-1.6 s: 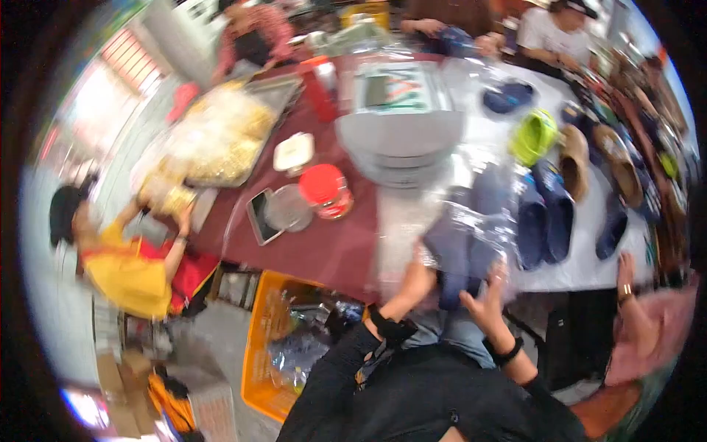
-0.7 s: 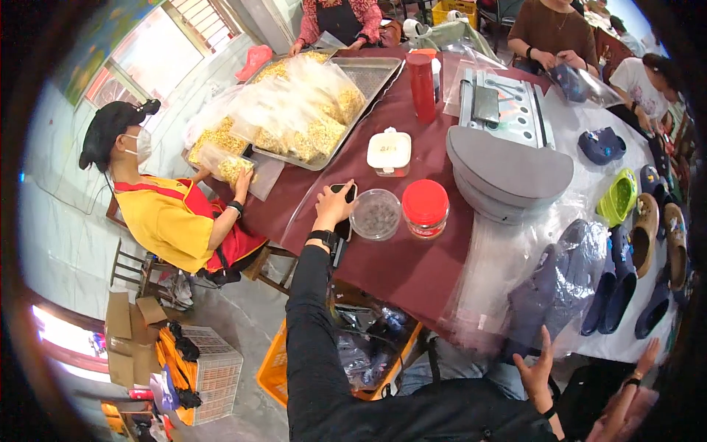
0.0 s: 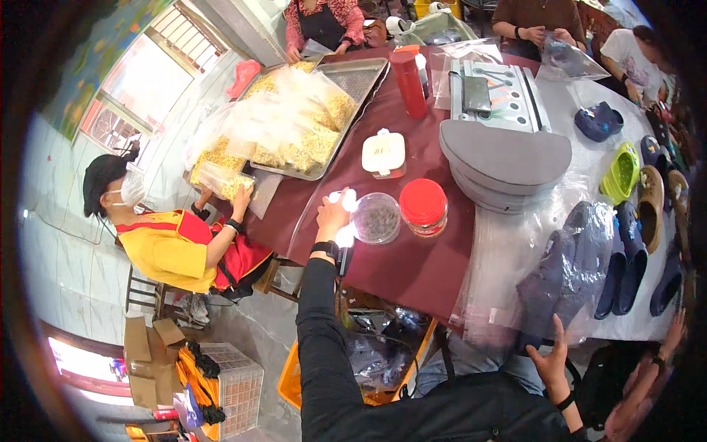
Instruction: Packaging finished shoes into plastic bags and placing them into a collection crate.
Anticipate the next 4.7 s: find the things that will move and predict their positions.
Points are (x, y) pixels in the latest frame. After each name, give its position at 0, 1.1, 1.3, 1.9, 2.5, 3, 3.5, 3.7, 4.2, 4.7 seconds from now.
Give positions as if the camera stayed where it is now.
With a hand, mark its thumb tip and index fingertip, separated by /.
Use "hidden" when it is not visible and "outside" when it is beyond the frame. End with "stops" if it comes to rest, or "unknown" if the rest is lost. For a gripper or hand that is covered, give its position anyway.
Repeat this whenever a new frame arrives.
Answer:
bagged pair of navy clogs: (566, 271) (521, 252) (524, 243) (526, 232) (535, 238) (566, 269) (508, 298) (379, 340) stops
navy clog with white and blue charms: (610, 271) (610, 271) (610, 271) (610, 271) (610, 271) (610, 271) (610, 271) (610, 271) (610, 271) (601, 256)
left hand: (349, 211)/(344, 187) (503, 304)/(505, 276) (505, 312)/(516, 295) (505, 309)/(497, 282) (520, 318)/(518, 295) (542, 386)/(558, 348) (527, 417)/(542, 402) (517, 421)/(530, 405) (516, 357)/(528, 342) (496, 329)/(509, 308)
right hand: (528, 351)/(555, 316) (510, 345)/(539, 315) (520, 327)/(546, 297) (534, 322)/(561, 293) (541, 343)/(570, 329) (569, 329)/(586, 311) (567, 388)/(597, 325) (483, 353)/(511, 305) (560, 329)/(575, 313) (585, 296)/(604, 294)

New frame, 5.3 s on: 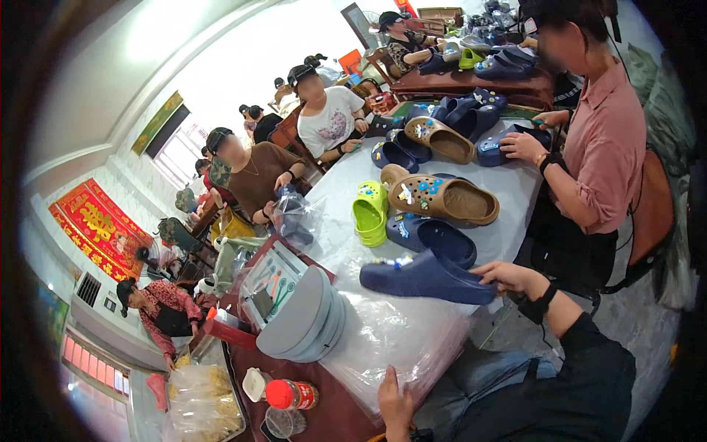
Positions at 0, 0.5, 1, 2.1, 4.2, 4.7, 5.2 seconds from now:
navy clog with white and blue charms: (429, 280) (479, 376) (462, 364) (428, 338) (388, 300) stops
clear plastic bag: (392, 337) (392, 324) (385, 332) (406, 331) (396, 322) (400, 327) (403, 327)
navy clog with blue lettering charm: (510, 146) (510, 146) (510, 146) (510, 146) (510, 146) (429, 165) (433, 155)
left hand: (413, 385)/(392, 369) (399, 370)/(393, 359) (380, 375)/(373, 361) (465, 374)/(473, 356) (412, 371)/(405, 376) (414, 380)/(412, 385) (415, 378)/(412, 385)
right hand: (484, 283)/(467, 278) (532, 345)/(510, 349) (527, 366)/(510, 374) (482, 357)/(471, 368) (464, 276)/(459, 285) (466, 178)/(469, 159) (482, 171)/(476, 163)

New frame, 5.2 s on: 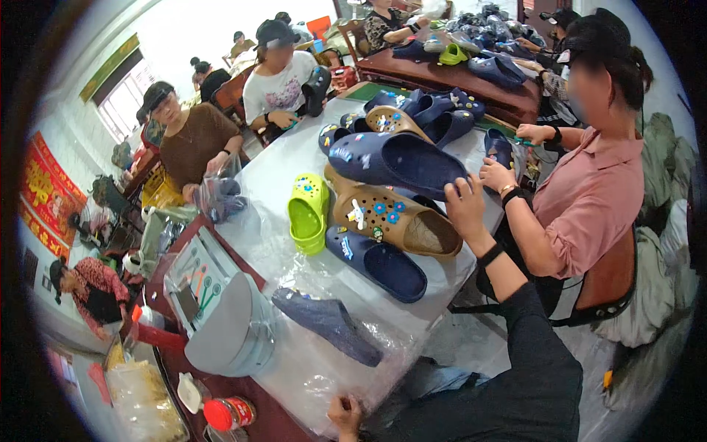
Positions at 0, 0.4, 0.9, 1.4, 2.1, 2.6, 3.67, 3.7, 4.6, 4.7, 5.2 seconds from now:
navy clog with blue lettering charm: (398, 164) (383, 168) (358, 263) (317, 270) (315, 274) (315, 274) (315, 274) (315, 274) (348, 256) (354, 258) (354, 258)
brown clog with blue flower charms: (395, 222) (395, 222) (395, 222) (395, 222) (339, 217) (353, 180) (351, 184) (351, 184) (351, 184) (351, 184) (324, 161)
navy clog with blue lettering charm: (377, 263) (377, 263) (377, 263) (377, 263) (377, 263) (377, 263) (389, 231) (387, 232) (414, 237) stops
right hand: (449, 192)/(447, 184) (451, 226)/(471, 209) (389, 288)/(411, 269) (367, 299)/(366, 269) (352, 262)/(368, 223) (343, 217)/(351, 185) (421, 227)/(419, 222) (423, 224)/(420, 218) (355, 284)/(361, 274) (359, 240)/(369, 218) (396, 159)/(392, 145)

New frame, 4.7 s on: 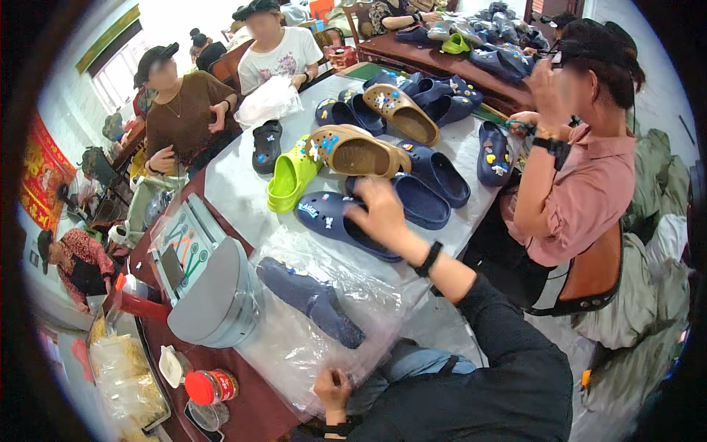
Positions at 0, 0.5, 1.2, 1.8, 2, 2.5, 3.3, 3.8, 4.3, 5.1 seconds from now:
navy clog with yellow heart charm: (494, 154) (494, 154) (494, 154) (494, 154) (494, 154) (494, 154) (494, 154) (385, 129) (411, 271) (395, 361)
brown clog with blue flower charms: (353, 151) (328, 127) (370, 141) (343, 171) (337, 157) (342, 168) stops
left hand: (339, 370)/(337, 377) (340, 370)/(338, 375) (341, 367)/(339, 374) (341, 368)/(339, 374) (342, 367)/(340, 374) (342, 367)/(340, 374) (336, 367)/(334, 373) (340, 369)/(338, 375) (343, 368)/(341, 369) (337, 360)/(329, 354)
right hand: (355, 210)/(367, 189) (399, 132)/(395, 119) (428, 165)/(426, 151) (383, 173)/(387, 168) (372, 163)/(384, 154) (395, 234)/(403, 225) (402, 157)/(415, 159) (405, 164)/(407, 158) (421, 210)/(402, 199) (442, 378)/(402, 342)

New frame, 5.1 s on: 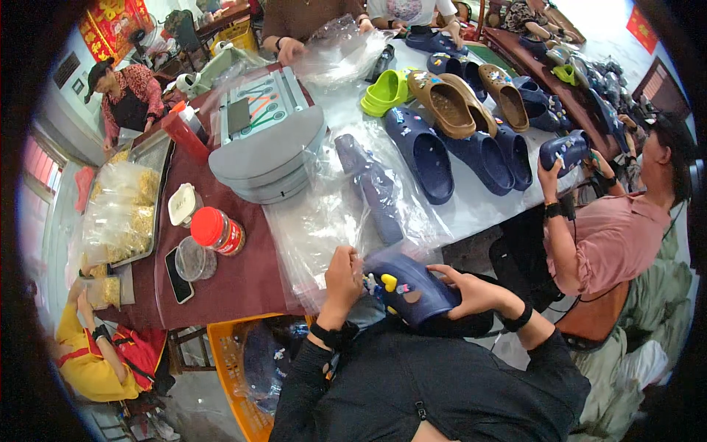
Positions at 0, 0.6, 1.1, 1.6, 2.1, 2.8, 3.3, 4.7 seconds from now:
navy clog with white and blue charms: (370, 188) (370, 188) (390, 180) (386, 180) (373, 173) (386, 194) (404, 190) (246, 377)
clear plastic bag: (367, 210) (373, 210) (367, 207) (367, 206) (361, 202) (368, 210) (400, 193) (251, 386)
navy clog with yellow heart charm: (409, 287) (389, 230) (369, 202) (357, 202) (349, 200) (350, 187) (387, 203) (255, 395)
left hand: (359, 259)/(353, 251) (371, 265)/(364, 238) (373, 271)/(370, 247) (358, 270)/(363, 248) (349, 272)/(345, 249) (349, 267)/(351, 245) (377, 282)/(366, 248) (320, 310)/(305, 293)
right hand: (448, 320)/(429, 268) (409, 284)/(414, 248) (379, 259)/(395, 227) (380, 279)/(365, 249) (376, 261)/(363, 235) (386, 295)/(385, 275) (420, 237)/(434, 208) (358, 256)/(350, 239)

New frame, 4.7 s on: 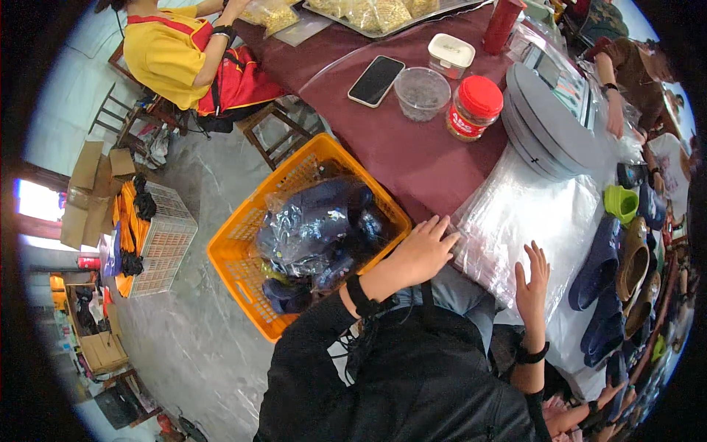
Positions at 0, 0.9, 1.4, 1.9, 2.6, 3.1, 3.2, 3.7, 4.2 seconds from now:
brown clog with blue flower charms: (632, 260) (632, 260) (632, 260) (632, 260) (620, 268) (613, 285) (611, 290) (618, 247) (614, 251)
left hand: (455, 258)/(462, 233) (473, 247)/(484, 234) stops
right hand: (519, 265)/(527, 248) (485, 272)/(508, 257) (566, 281)/(584, 283) (584, 286)/(601, 288) (598, 291)/(598, 291) (574, 321)/(583, 320) (570, 321)/(583, 322) (577, 274)/(598, 270) (578, 314)/(594, 320)

